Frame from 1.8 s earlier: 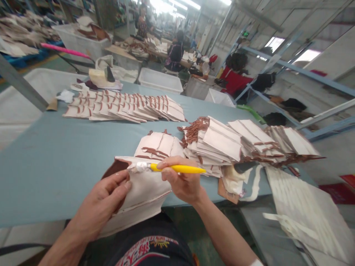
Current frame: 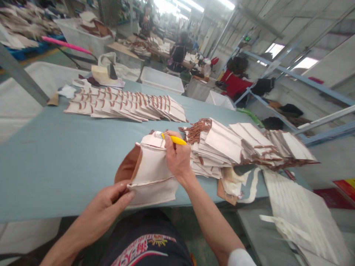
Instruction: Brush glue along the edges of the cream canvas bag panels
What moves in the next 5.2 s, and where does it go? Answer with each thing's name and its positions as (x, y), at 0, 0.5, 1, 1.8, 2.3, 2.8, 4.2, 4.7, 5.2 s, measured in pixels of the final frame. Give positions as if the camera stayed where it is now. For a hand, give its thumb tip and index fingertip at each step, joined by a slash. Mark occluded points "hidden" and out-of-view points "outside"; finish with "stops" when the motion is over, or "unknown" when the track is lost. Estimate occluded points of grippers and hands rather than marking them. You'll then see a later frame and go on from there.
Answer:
yellow-handled glue brush: (169, 138) (176, 186) (173, 212) (173, 174) (173, 171) (177, 156) (167, 178) (160, 162) (168, 143)
cream canvas bag panel with brown trim: (149, 176) (139, 192) (137, 182) (149, 197) (160, 200) (158, 198) (150, 205) (148, 197) (154, 175)
left hand: (139, 193)/(140, 196) (135, 192)/(140, 188) (134, 195)/(139, 198) (142, 187)/(141, 186) (151, 200)/(143, 189) (146, 189)/(142, 187) (136, 191)/(137, 180) (136, 183)/(140, 180) (138, 196)/(143, 200)
right hand: (166, 135)/(160, 136) (164, 186)/(160, 188) (162, 214)/(155, 213) (176, 173)/(164, 180) (162, 176)/(155, 173) (175, 157)/(164, 157) (158, 183)/(151, 178) (157, 161)/(150, 157) (164, 140)/(159, 144)

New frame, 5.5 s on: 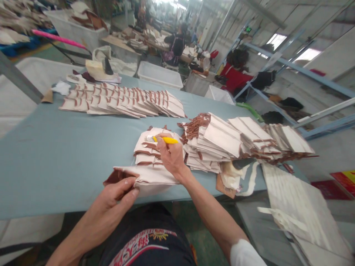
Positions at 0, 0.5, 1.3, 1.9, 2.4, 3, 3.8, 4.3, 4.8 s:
yellow-handled glue brush: (163, 140) (181, 188) (164, 175) (180, 199) (152, 237) (172, 202) (159, 173) (174, 179) (198, 180)
cream canvas bag panel with brown trim: (147, 181) (152, 186) (142, 189) (136, 174) (136, 175) (135, 172) (135, 170) (138, 171) (152, 202)
left hand: (140, 186)/(146, 189) (139, 184)/(141, 182) (134, 179)/(140, 176) (124, 192)/(129, 202) (120, 194)/(123, 206) (120, 194)/(126, 203) (121, 191)/(127, 198) (124, 193)/(129, 201) (140, 199)/(135, 180)
right hand: (158, 137)/(154, 139) (166, 193)/(159, 193) (160, 176)/(153, 176) (158, 208)/(154, 206) (130, 245)/(132, 237) (149, 206)/(145, 212) (162, 157)/(154, 173) (180, 170)/(167, 179) (202, 182)/(186, 182)

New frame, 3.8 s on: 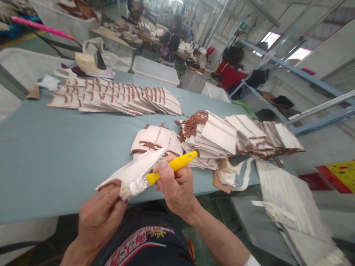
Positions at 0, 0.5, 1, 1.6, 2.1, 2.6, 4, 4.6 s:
yellow-handled glue brush: (161, 173) (177, 179) (202, 180) (196, 199) (204, 199) (197, 174) (139, 148) (109, 138)
cream canvas bag panel with brown trim: (135, 170) (138, 171) (153, 203) (162, 215) (167, 214) (170, 195) (120, 167) (71, 157)
left hand: (120, 192)/(128, 199) (124, 194)/(129, 202) (141, 200)/(135, 180) (159, 210)/(149, 184) (168, 203)/(158, 186) (156, 200)/(158, 198) (95, 165)/(102, 157) (48, 160)/(62, 149)
right hand: (164, 157)/(155, 173) (183, 170)/(170, 179) (207, 182)/(190, 182) (194, 205)/(183, 205) (196, 208)/(181, 206) (190, 173)/(183, 168) (127, 152)/(125, 151) (101, 134)/(99, 136)

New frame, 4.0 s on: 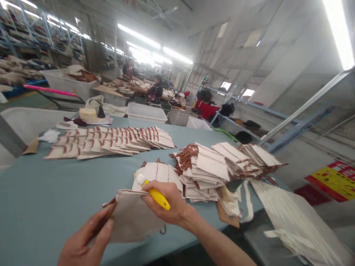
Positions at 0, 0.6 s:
yellow-handled glue brush: (153, 192) (126, 186)
cream canvas bag panel with brown trim: (135, 216) (91, 213)
left hand: (110, 218)/(113, 208) (70, 221)/(80, 206)
right hand: (143, 198)/(140, 198) (119, 185)/(116, 186)

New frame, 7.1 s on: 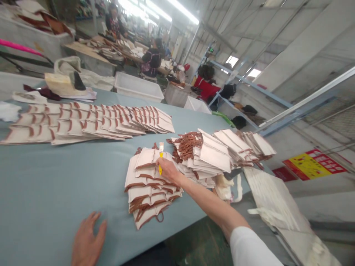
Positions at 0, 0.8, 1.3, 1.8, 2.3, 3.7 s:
yellow-handled glue brush: (161, 158) (153, 175) (182, 198) (198, 208) (192, 250) (196, 260)
cream canvas bag panel with brown trim: (150, 163) (138, 185) (160, 197) (165, 232) outside outside
left hand: (105, 220)/(102, 213) (135, 192)/(137, 192) (138, 203)/(135, 191) unknown
right hand: (160, 167)/(156, 165) (147, 190)/(145, 189) (174, 212)/(174, 210) (187, 220)/(186, 225) outside outside

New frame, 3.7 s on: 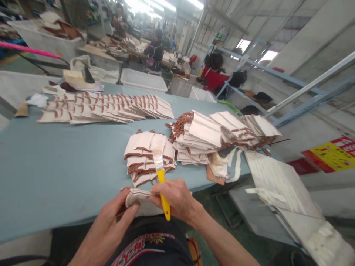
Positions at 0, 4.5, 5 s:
yellow-handled glue brush: (163, 185) (233, 179) (233, 177)
right hand: (148, 196)/(151, 195) (229, 176)/(227, 174) (232, 171)/(230, 172)

